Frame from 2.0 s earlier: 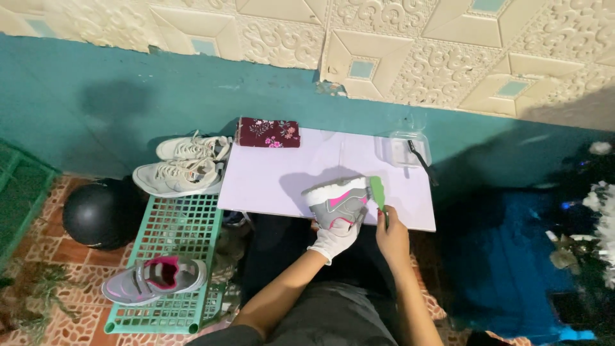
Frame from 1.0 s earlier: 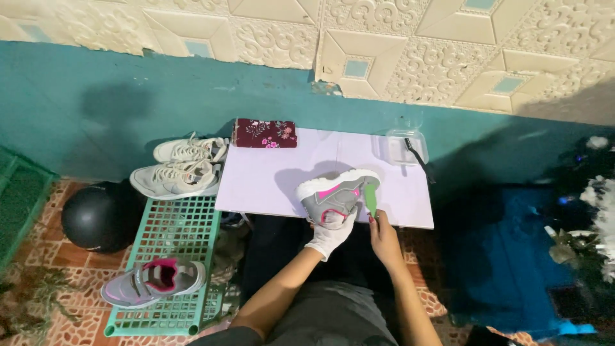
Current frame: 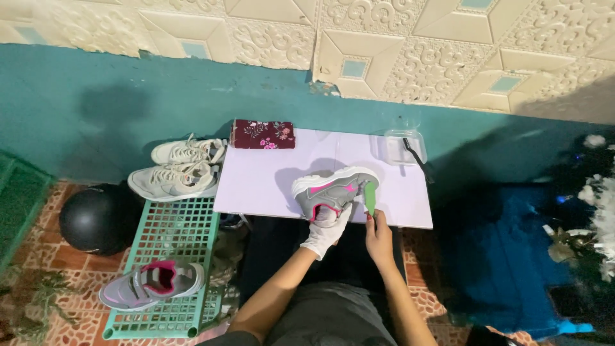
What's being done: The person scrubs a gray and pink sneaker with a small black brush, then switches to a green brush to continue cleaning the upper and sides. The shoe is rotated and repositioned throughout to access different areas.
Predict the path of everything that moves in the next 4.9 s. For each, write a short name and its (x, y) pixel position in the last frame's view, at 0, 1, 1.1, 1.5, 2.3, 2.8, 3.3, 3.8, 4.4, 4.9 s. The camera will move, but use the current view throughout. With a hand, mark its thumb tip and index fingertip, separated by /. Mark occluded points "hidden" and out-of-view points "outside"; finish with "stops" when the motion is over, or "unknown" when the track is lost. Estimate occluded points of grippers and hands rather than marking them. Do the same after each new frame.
gray and pink sneaker: (334, 191) (335, 190) (335, 190) (340, 189) (351, 191) (345, 191) (351, 193) (348, 186) stops
green scrub brush: (370, 200) (377, 200) (380, 199) (370, 197) (357, 197) (353, 200) (359, 195) (358, 198) (369, 199) (354, 214)
left hand: (353, 202)/(343, 202) (356, 198)/(346, 197) (354, 198)/(346, 196) (344, 191)/(337, 200) (339, 186)/(339, 193) (337, 190)/(335, 190) (350, 192)/(341, 195) (341, 190)/(338, 188) (336, 187)/(334, 187) (336, 182)/(331, 190)
right hand: (370, 218)/(368, 214) (374, 216)/(368, 217) (375, 216)/(369, 217) (370, 216)/(374, 209) (364, 217)/(368, 209) (364, 216)/(368, 210) (370, 214)/(372, 210) (366, 216)/(368, 213) (369, 217)/(371, 218) (354, 226)/(356, 229)

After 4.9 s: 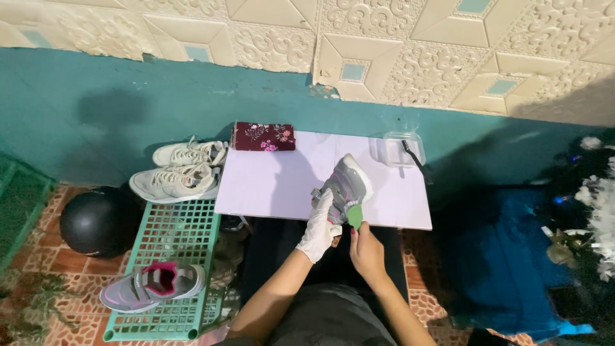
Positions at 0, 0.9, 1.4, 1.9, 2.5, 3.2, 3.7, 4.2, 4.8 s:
green scrub brush: (355, 217) (351, 221) (349, 218) (353, 218) (356, 214) (387, 192) (358, 213) (365, 199) (356, 205)
left hand: (336, 185)/(332, 193) (327, 179)/(326, 192) (326, 174)/(328, 190) (337, 189)/(343, 208) (348, 181)/(353, 208) (347, 210)/(341, 194) (344, 170)/(338, 190) (345, 182)/(333, 189) (320, 181)/(326, 189)
right hand: (355, 228)/(357, 232) (346, 233)/(341, 234) (344, 229)/(340, 231) (348, 230)/(344, 230) (354, 230)/(350, 229) (386, 209)/(381, 209) (359, 228)/(352, 225) (362, 214)/(357, 208) (357, 222)/(349, 220)

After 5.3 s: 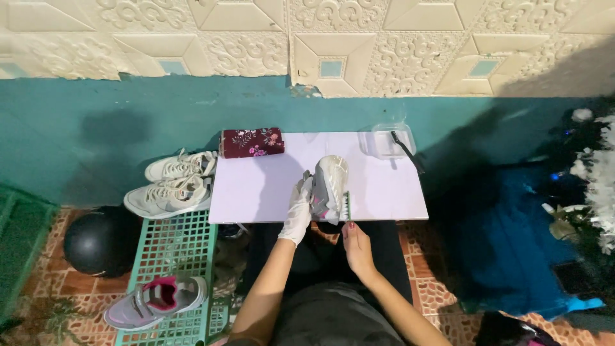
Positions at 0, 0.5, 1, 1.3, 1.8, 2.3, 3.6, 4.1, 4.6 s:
gray and pink sneaker: (330, 188) (341, 195) (335, 197) (333, 197) (332, 198) (327, 200) (310, 205) (313, 205) (315, 204)
green scrub brush: (347, 209) (369, 197) (346, 221) (355, 204) (355, 202) (351, 197) (336, 200) (340, 215) (337, 203)
left hand: (312, 174)/(302, 175) (326, 186)/(311, 173) (330, 186)/(347, 184) (339, 190)/(349, 184) (334, 188)/(343, 186) (324, 184)/(325, 173) (298, 188)/(297, 182) (295, 196)/(295, 189) (294, 194)/(296, 187)
right hand: (356, 224)/(345, 240) (371, 215)/(360, 228) (354, 233)/(350, 238) (358, 223)/(365, 230) (358, 220)/(364, 226) (355, 216)/(354, 219) (342, 217)/(335, 229) (345, 230)/(343, 234) (340, 217)/(343, 218)

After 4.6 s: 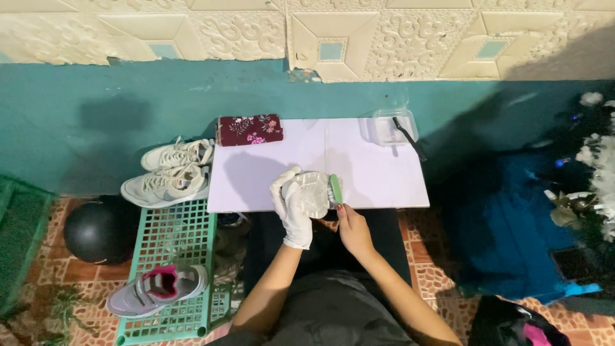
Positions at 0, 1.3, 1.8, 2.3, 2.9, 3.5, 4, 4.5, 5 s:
gray and pink sneaker: (313, 193) (290, 187) (299, 179) (320, 176) stops
green scrub brush: (335, 191) (344, 185) (350, 173) (333, 182) (327, 183) (353, 163) (341, 172) (361, 155) (312, 182)
left hand: (291, 183)/(293, 176) (265, 185)/(256, 178) (296, 188)/(269, 179) (311, 203)/(297, 180) (315, 207)/(299, 181) stops
right hand: (339, 206)/(342, 207) (349, 195)/(347, 200) (356, 191)/(350, 190) (347, 201)/(342, 182) (340, 199)/(334, 189) (363, 179)/(359, 171) (351, 187)/(347, 178) (367, 168)/(366, 160) (327, 197)/(319, 185)

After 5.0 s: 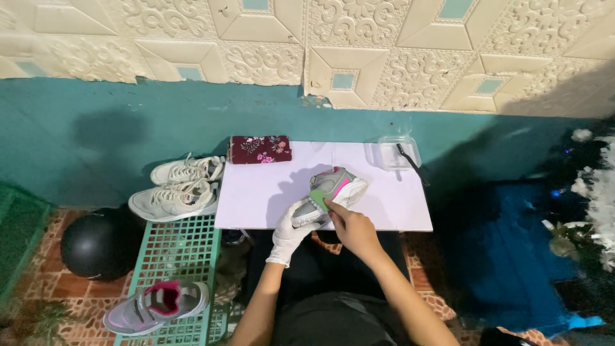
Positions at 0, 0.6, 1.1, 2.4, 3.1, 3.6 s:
green scrub brush: (321, 201) (347, 177) (311, 200) (336, 171) (344, 174) (312, 208)
right hand: (335, 216)/(328, 204) (355, 193)/(351, 180) (327, 211)/(323, 209) (346, 185)/(340, 181) (354, 192)/(347, 183) (332, 222)/(319, 206)

